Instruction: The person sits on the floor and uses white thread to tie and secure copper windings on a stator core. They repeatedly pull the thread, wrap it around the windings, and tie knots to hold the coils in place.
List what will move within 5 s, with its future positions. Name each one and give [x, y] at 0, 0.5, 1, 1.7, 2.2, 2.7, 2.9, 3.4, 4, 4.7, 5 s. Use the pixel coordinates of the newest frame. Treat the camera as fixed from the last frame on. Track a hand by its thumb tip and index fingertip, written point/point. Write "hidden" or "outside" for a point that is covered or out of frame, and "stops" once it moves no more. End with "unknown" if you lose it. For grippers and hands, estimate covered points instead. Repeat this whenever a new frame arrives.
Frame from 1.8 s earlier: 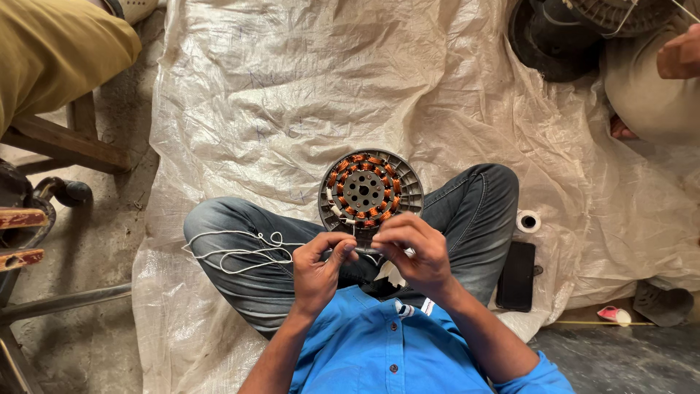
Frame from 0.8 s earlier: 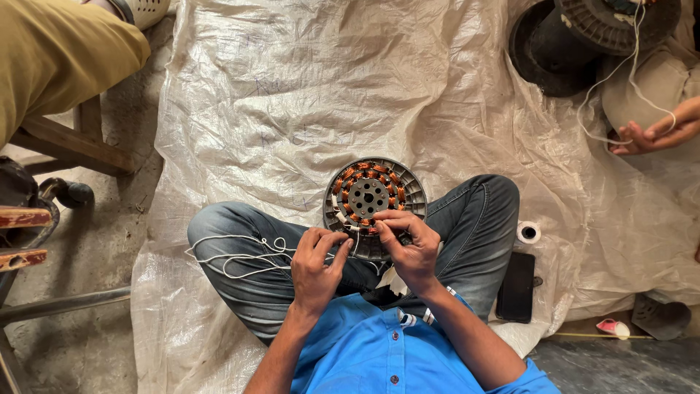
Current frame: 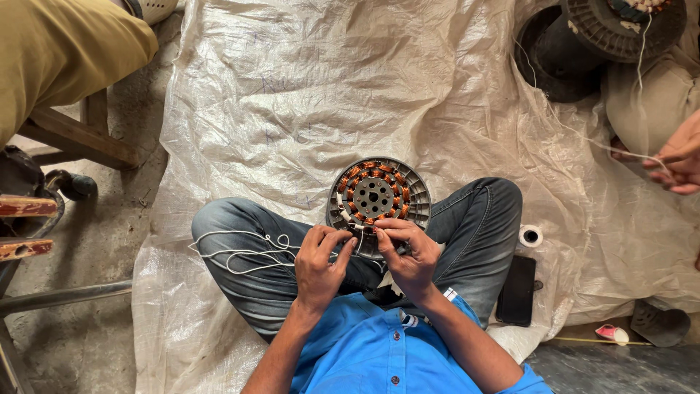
white thread: [265, 253] [264, 253] [263, 252] [264, 252] [274, 253] [291, 254] [293, 258] [318, 264] [264, 251] [282, 276] [277, 271]
left hand: [352, 241]/[347, 235] [357, 243]/[348, 234] [361, 243]/[351, 232] [362, 252]/[360, 246] [325, 286]/[330, 273] [205, 377]/[206, 379] [224, 254]/[230, 244] [318, 233]/[318, 211] [336, 234]/[333, 211] [295, 318]/[301, 317] [228, 301]/[251, 300]
right hand: [379, 233]/[384, 232] [380, 224]/[385, 225] [377, 216]/[379, 212] [369, 223]/[370, 209] [376, 250]/[374, 237] [397, 262]/[389, 249] [375, 265]/[371, 252] [357, 253]/[361, 238] [357, 255]/[355, 236] [351, 318]/[349, 297] [344, 275]/[332, 257]

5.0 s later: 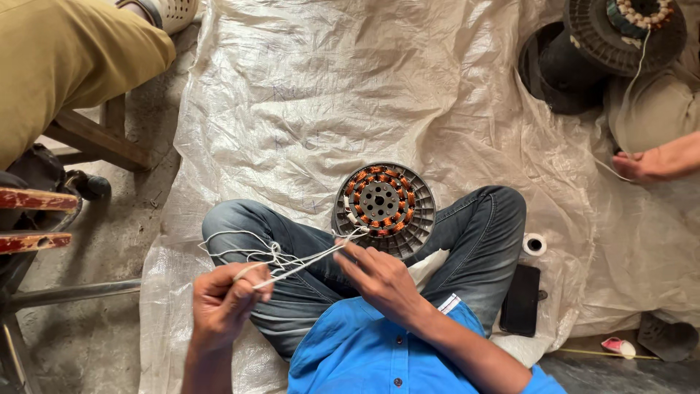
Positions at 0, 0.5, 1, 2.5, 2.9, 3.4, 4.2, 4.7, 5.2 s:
white thread: [287, 264] [286, 249] [297, 243] [332, 242] [388, 233] [385, 239] [386, 237] [380, 237] [359, 250]
left hand: [240, 289]/[261, 290] [258, 271]/[279, 272] [273, 262]/[291, 266] [295, 263]/[304, 260] [303, 253]/[310, 255] [300, 310]/[320, 289] [290, 248]/[300, 248] [304, 299]/[314, 305] [324, 309]/[346, 305]
right hand: [351, 272]/[340, 254] [354, 258]/[343, 243] [350, 257]/[343, 239] [386, 247]/[394, 242] [549, 288]/[552, 287] [428, 254]/[437, 236] [557, 292]/[558, 282] [588, 251]/[604, 248] [364, 246]/[369, 232]

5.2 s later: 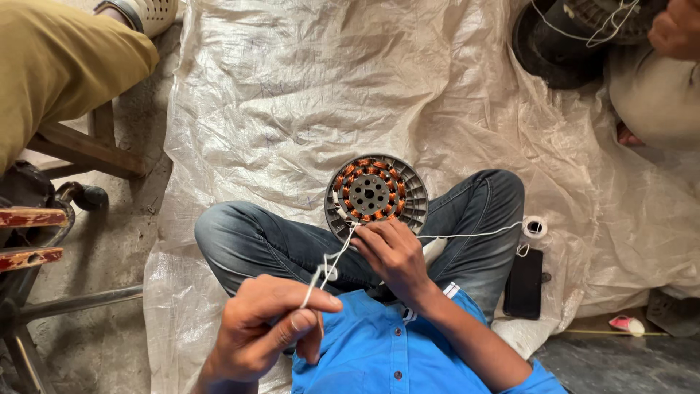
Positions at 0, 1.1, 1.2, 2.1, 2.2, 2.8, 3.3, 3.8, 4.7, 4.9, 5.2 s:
white thread: [345, 246] [363, 205] [360, 208] [358, 201] [358, 201] [370, 230] [488, 224] [381, 226] [465, 230] [460, 229] [442, 260]
left hand: [305, 312]/[329, 305] [368, 62]/[364, 24] [363, 117]/[361, 96] [351, 229]/[352, 216] [349, 231]/[356, 216] [349, 234]/[358, 216] [343, 232]/[355, 214] [347, 231]/[355, 214] [345, 227]/[359, 212] [348, 227]/[359, 212] [342, 227]/[359, 215]
right hand: [353, 240]/[357, 226] [363, 235]/[367, 229] [366, 235]/[370, 228] [360, 214]/[365, 206] [362, 213]/[367, 205] [382, 242]/[388, 236] [650, 232]/[656, 234] [388, 236]/[397, 231] [388, 224]/[397, 212] [389, 251]/[393, 244] [373, 271]/[370, 269]

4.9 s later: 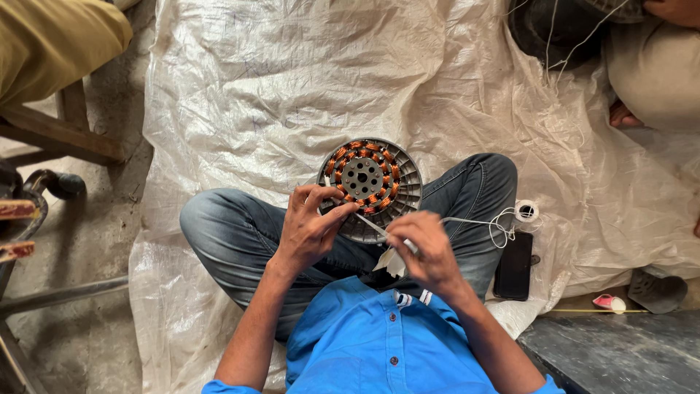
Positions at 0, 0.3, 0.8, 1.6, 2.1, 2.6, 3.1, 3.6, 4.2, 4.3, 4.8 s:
white thread: [459, 221] [439, 251] [438, 251] [471, 217] [460, 216] [401, 255] [416, 241] [376, 281] [313, 234] [314, 234] [304, 220]
left hand: [344, 219]/[355, 204] [338, 219]/[356, 207] [334, 216]/[352, 205] [357, 222]/[349, 209] [356, 214]/[348, 209] [356, 217]/[351, 211] [338, 272]/[338, 259] [367, 306]/[363, 306] [364, 289]/[354, 248] [365, 278]/[366, 253] [335, 260]/[320, 231]
right hand: [387, 243]/[391, 236] [369, 262]/[366, 260] [385, 264]/[383, 264] [390, 177]/[394, 175] [364, 161]/[369, 159] [415, 272]/[414, 264] [517, 211]/[523, 206] [396, 284]/[389, 273] [368, 272]/[369, 262] [369, 271]/[370, 261] [388, 255]/[390, 246]

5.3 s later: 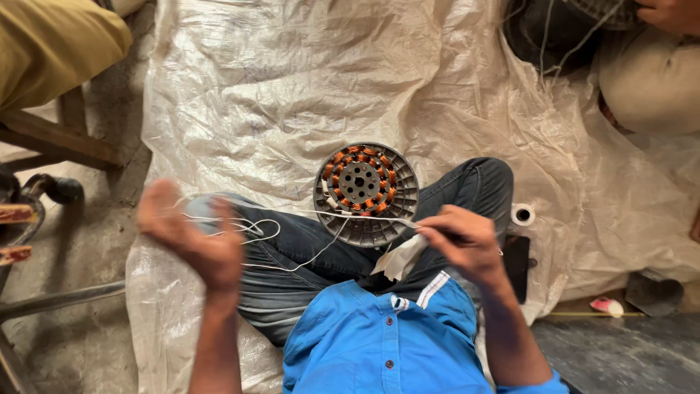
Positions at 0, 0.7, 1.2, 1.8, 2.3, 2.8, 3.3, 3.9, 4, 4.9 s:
white thread: [273, 224] [263, 224] [253, 228] [253, 228] [255, 232] stops
thin copper wire needle: hidden hidden hidden [397, 226] [393, 238] [378, 269] [379, 258] [386, 234] [388, 215] [367, 195]
left hand: [209, 197]/[183, 190] [168, 204]/[178, 205] [198, 222]/[183, 210] [392, 294]/[393, 279] [313, 317]/[337, 276] [371, 282]/[375, 281] [372, 258]/[370, 257] [382, 248]/[379, 249] [381, 248]/[376, 247] [357, 225]/[354, 216]
right hand: [418, 231]/[418, 222] [432, 225]/[431, 215] [434, 227]/[431, 217] [399, 232]/[400, 220] [408, 240]/[407, 230] [388, 284]/[380, 277] [387, 258]/[384, 246] [399, 217]/[398, 213] [399, 205]/[400, 200] [373, 188]/[375, 184]

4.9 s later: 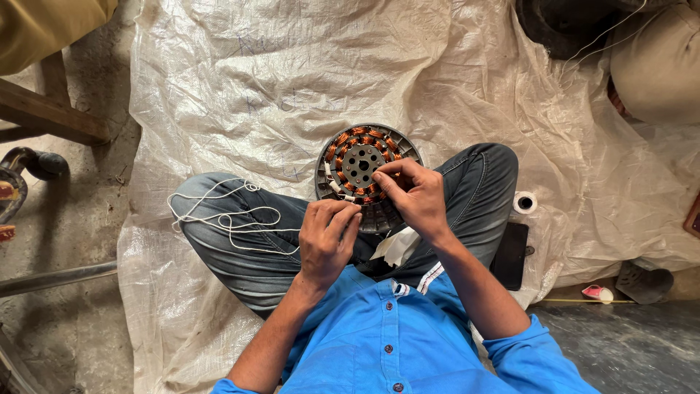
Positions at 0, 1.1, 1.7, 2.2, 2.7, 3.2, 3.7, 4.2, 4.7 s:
white thread: [249, 224] [251, 224] [250, 222] [251, 224] [266, 225] [248, 223] [247, 220] [370, 201] [313, 215]
thin copper wire needle: [371, 184] [367, 190] [367, 187] [364, 211] [383, 222] [433, 213] [438, 235] [553, 248] hidden
left hand: [360, 216]/[357, 206] [371, 221]/[369, 211] [370, 216]/[371, 205] [372, 232]/[366, 222] [383, 273]/[390, 266] [328, 207]/[345, 206] [377, 215]/[371, 188] [366, 210]/[363, 203] [374, 225]/[367, 218]
right hand: [377, 177]/[379, 172] [371, 186]/[372, 176] [371, 182]/[373, 173] [370, 221]/[368, 201] [381, 265]/[375, 250] [465, 217]/[462, 211] [492, 236]/[480, 228] [592, 233]/[579, 232] [407, 221]/[418, 196]

